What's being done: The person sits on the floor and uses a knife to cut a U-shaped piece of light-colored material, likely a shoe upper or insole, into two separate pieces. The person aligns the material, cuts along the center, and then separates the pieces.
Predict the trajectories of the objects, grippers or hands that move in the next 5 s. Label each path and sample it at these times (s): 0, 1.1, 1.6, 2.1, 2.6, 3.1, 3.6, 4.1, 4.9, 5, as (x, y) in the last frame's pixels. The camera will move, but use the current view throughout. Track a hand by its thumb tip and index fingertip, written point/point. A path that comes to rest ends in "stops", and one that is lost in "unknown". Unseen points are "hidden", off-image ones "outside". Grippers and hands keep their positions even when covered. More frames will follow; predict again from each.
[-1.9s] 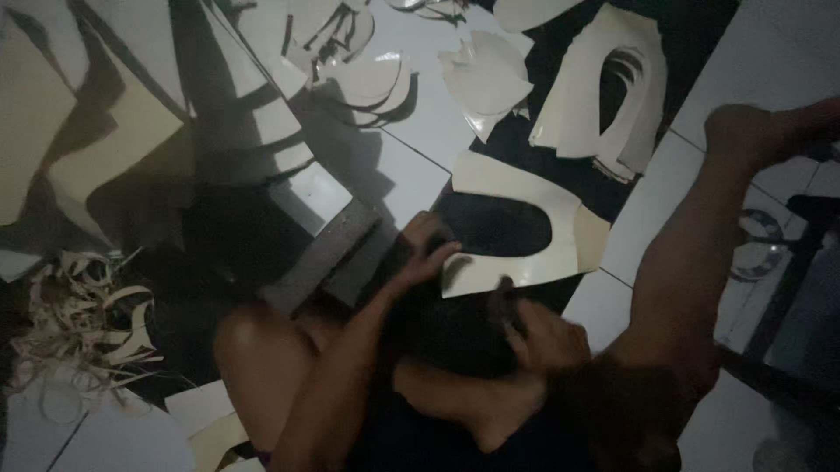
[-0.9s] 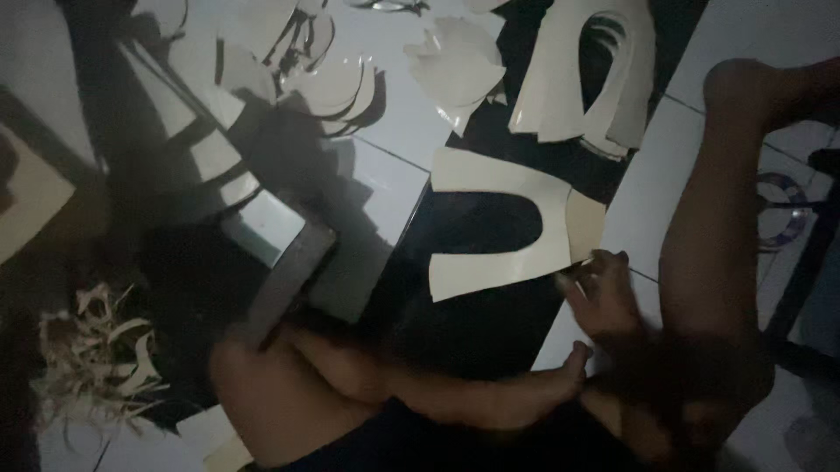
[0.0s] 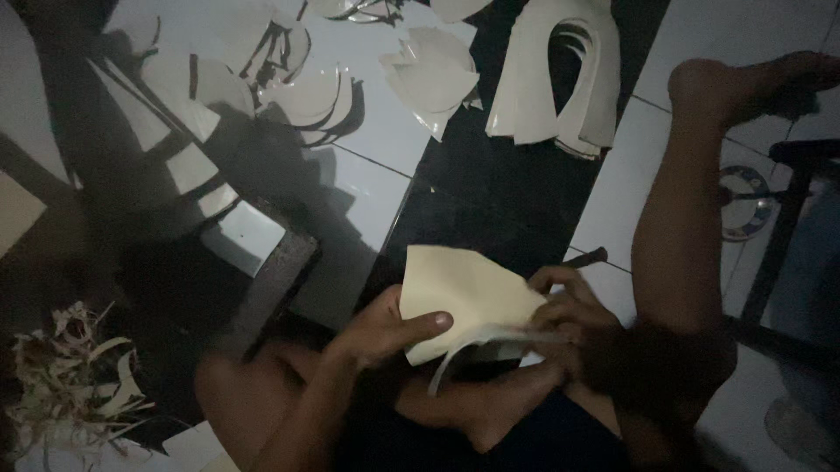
U-shaped cream shoe upper with lining: (472, 302) (472, 245) (456, 238) (469, 244) stops
left hand: (450, 315)/(456, 302) (431, 264)/(439, 243) (430, 256)/(419, 268) (463, 249)/(462, 242) (446, 247)/(452, 237) (460, 255)/(451, 239) (467, 257)/(453, 237) (468, 255)/(457, 235) (466, 254)/(448, 243) (466, 252)/(450, 241)
right hand: (682, 108)/(749, 90) (718, 104)/(737, 90) (699, 113)/(715, 106) (480, 266)/(480, 266) (488, 259)/(482, 252) (503, 257)/(509, 249) (505, 251)/(509, 242) (507, 253)/(508, 237) (510, 252)/(521, 243) (510, 252)/(524, 237)

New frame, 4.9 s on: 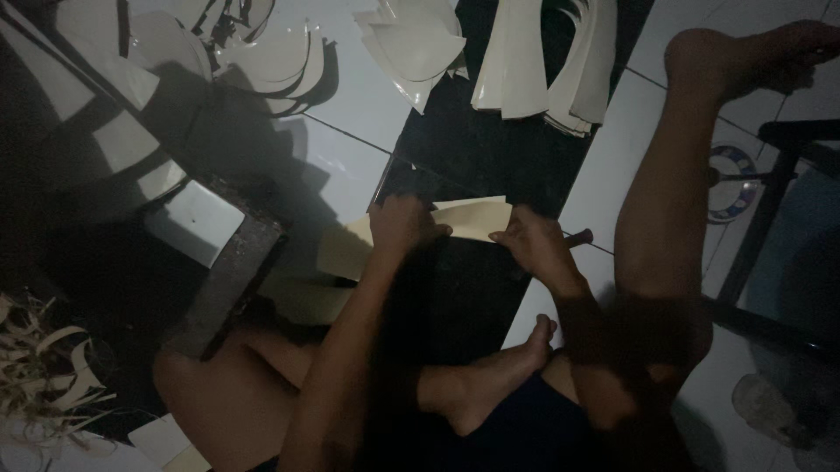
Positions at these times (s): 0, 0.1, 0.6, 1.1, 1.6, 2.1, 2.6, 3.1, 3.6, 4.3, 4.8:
U-shaped cream shoe upper with lining: (449, 220) (448, 221) (447, 222) (448, 222) (448, 221) (448, 227) (413, 230) (415, 226) (429, 223) (442, 219) (440, 220)
left hand: (448, 236)/(429, 224) (447, 234)/(431, 221) (439, 232)/(426, 224) (441, 236)/(422, 229) (428, 225)/(426, 217) (464, 213)/(469, 202) (523, 326)/(525, 283) (518, 315)/(518, 262) (458, 212)/(465, 196) (450, 213)/(439, 214) (426, 212)/(416, 207)
right hand: (494, 235)/(505, 224) (494, 235)/(509, 219) (468, 242)/(460, 237) (481, 242)/(471, 238) (475, 239)/(473, 232) (542, 281)/(561, 281) (500, 234)/(499, 229) (492, 238)/(484, 230) (486, 231)/(484, 221) (476, 228)/(466, 221) (474, 230)/(463, 226)

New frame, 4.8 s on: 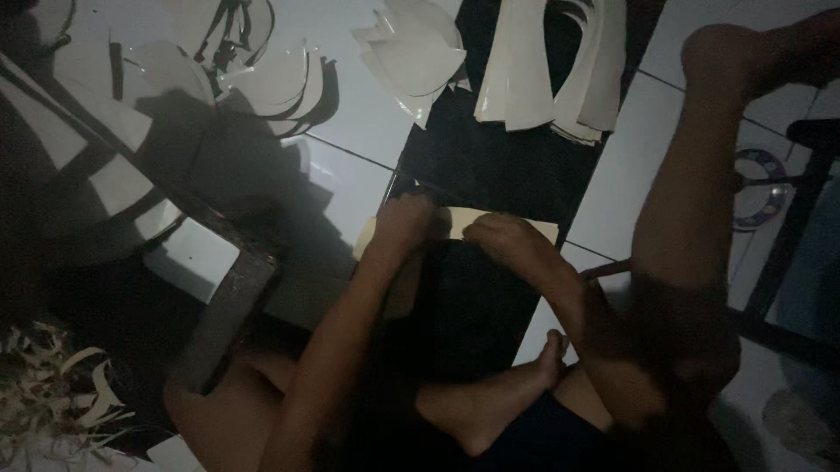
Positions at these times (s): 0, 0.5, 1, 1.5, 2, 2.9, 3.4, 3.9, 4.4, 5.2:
U-shaped cream shoe upper with lining: (446, 228) (422, 235) (469, 218) (464, 219) (456, 212) (457, 211) (465, 231) (475, 232) (478, 226) (470, 243)
left hand: (432, 219)/(422, 215) (404, 236)/(373, 222) (450, 217)/(446, 188) (459, 228)/(427, 212) (456, 221)/(430, 215) (461, 215)/(428, 200) (428, 245)/(437, 233) (458, 236)/(448, 218) (458, 232)/(448, 219) (447, 246)/(460, 234)
right hand: (480, 240)/(469, 236) (469, 240)/(484, 209) (489, 245)/(502, 260) (483, 247)/(486, 240) (470, 240)/(465, 230) (466, 235)/(459, 225) (487, 256)/(487, 244) (483, 252)/(486, 242) (483, 250)/(491, 244) (493, 266)/(484, 250)

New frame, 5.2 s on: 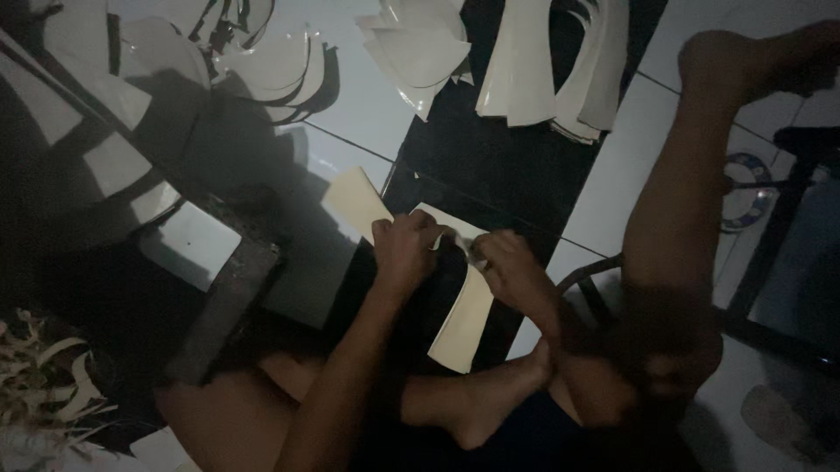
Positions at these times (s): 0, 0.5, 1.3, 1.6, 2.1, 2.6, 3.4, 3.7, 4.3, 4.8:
U-shaped cream shoe upper with lining: (459, 239) (464, 233) (466, 225) (465, 224) (463, 227) (458, 221) (487, 225) (486, 214) (484, 216) (491, 248)
left hand: (436, 241)/(449, 229) (452, 240)/(439, 231) (444, 236)/(428, 232) (450, 237)/(429, 234) (435, 243)/(436, 235) (433, 236)/(413, 238) (452, 234)/(460, 227) (442, 237)/(440, 233) (453, 229)/(437, 234) (441, 251)/(433, 244)
right hand: (481, 261)/(473, 246) (465, 244)/(477, 233) (470, 254)/(470, 244) (462, 250)/(462, 240) (461, 244)/(459, 233) (459, 243)/(459, 233) (488, 245)/(488, 235) (480, 233)/(479, 226) (476, 228)/(468, 221) (451, 229)/(443, 181)

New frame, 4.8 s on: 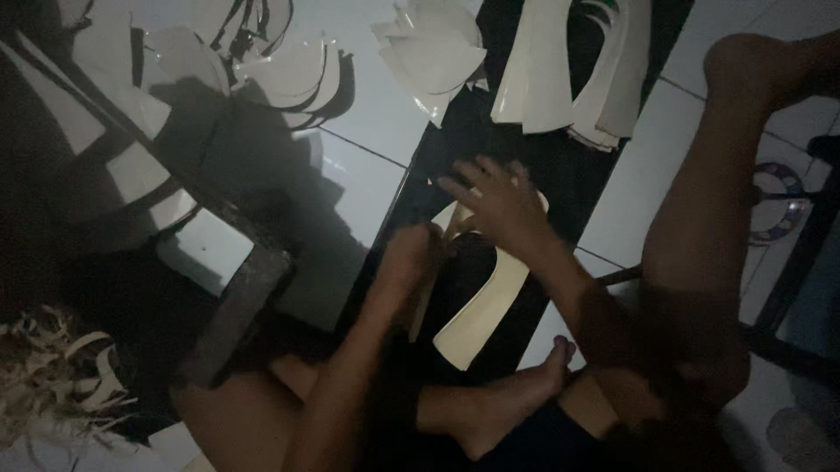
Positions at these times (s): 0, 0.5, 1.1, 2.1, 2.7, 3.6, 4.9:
U-shaped cream shoe upper with lining: (496, 249) (493, 268) (492, 272) (479, 265) (470, 260) (494, 258) (430, 203)
left hand: (446, 251)/(439, 243) (431, 241)/(440, 227) (441, 222)/(436, 218) (402, 231)/(385, 212) (376, 236)/(361, 221) (425, 247)/(430, 210) (350, 284)/(370, 274)
right hand: (456, 230)/(448, 181) (497, 242)/(518, 225) (472, 236)/(468, 228) (447, 234)/(434, 228) (410, 235)/(402, 235) (440, 256)/(424, 230) (524, 219)/(537, 202)

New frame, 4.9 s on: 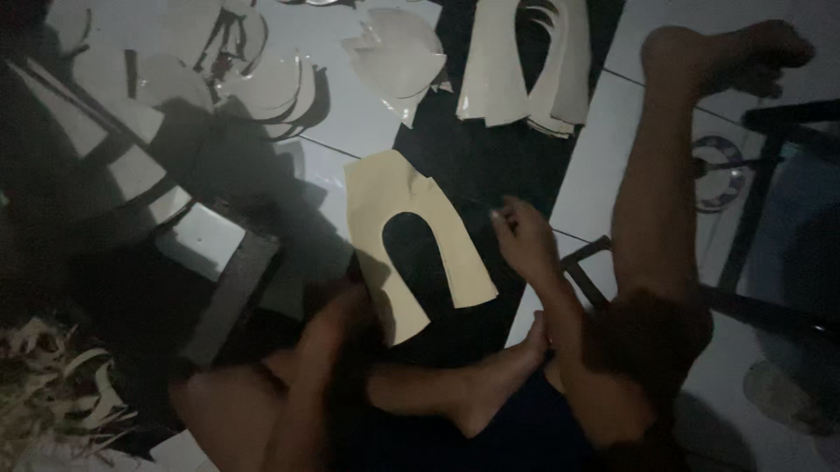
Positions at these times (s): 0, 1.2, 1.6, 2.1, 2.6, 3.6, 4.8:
U-shaped cream shoe upper with lining: (407, 210) (438, 258) (437, 261) (438, 256) (439, 244) (431, 230) (432, 236)
left hand: (339, 297)/(359, 286) (418, 268)/(423, 222) (432, 293)/(426, 230) (429, 226)/(425, 226) (434, 220)/(426, 212) (421, 245)/(417, 217) (423, 250)/(415, 215)
right hand: (495, 217)/(508, 201) (456, 250)/(450, 237) (454, 256)/(447, 250) (455, 254)/(451, 240) (460, 252)/(460, 244) (450, 256)/(440, 235) (464, 247)/(469, 217)

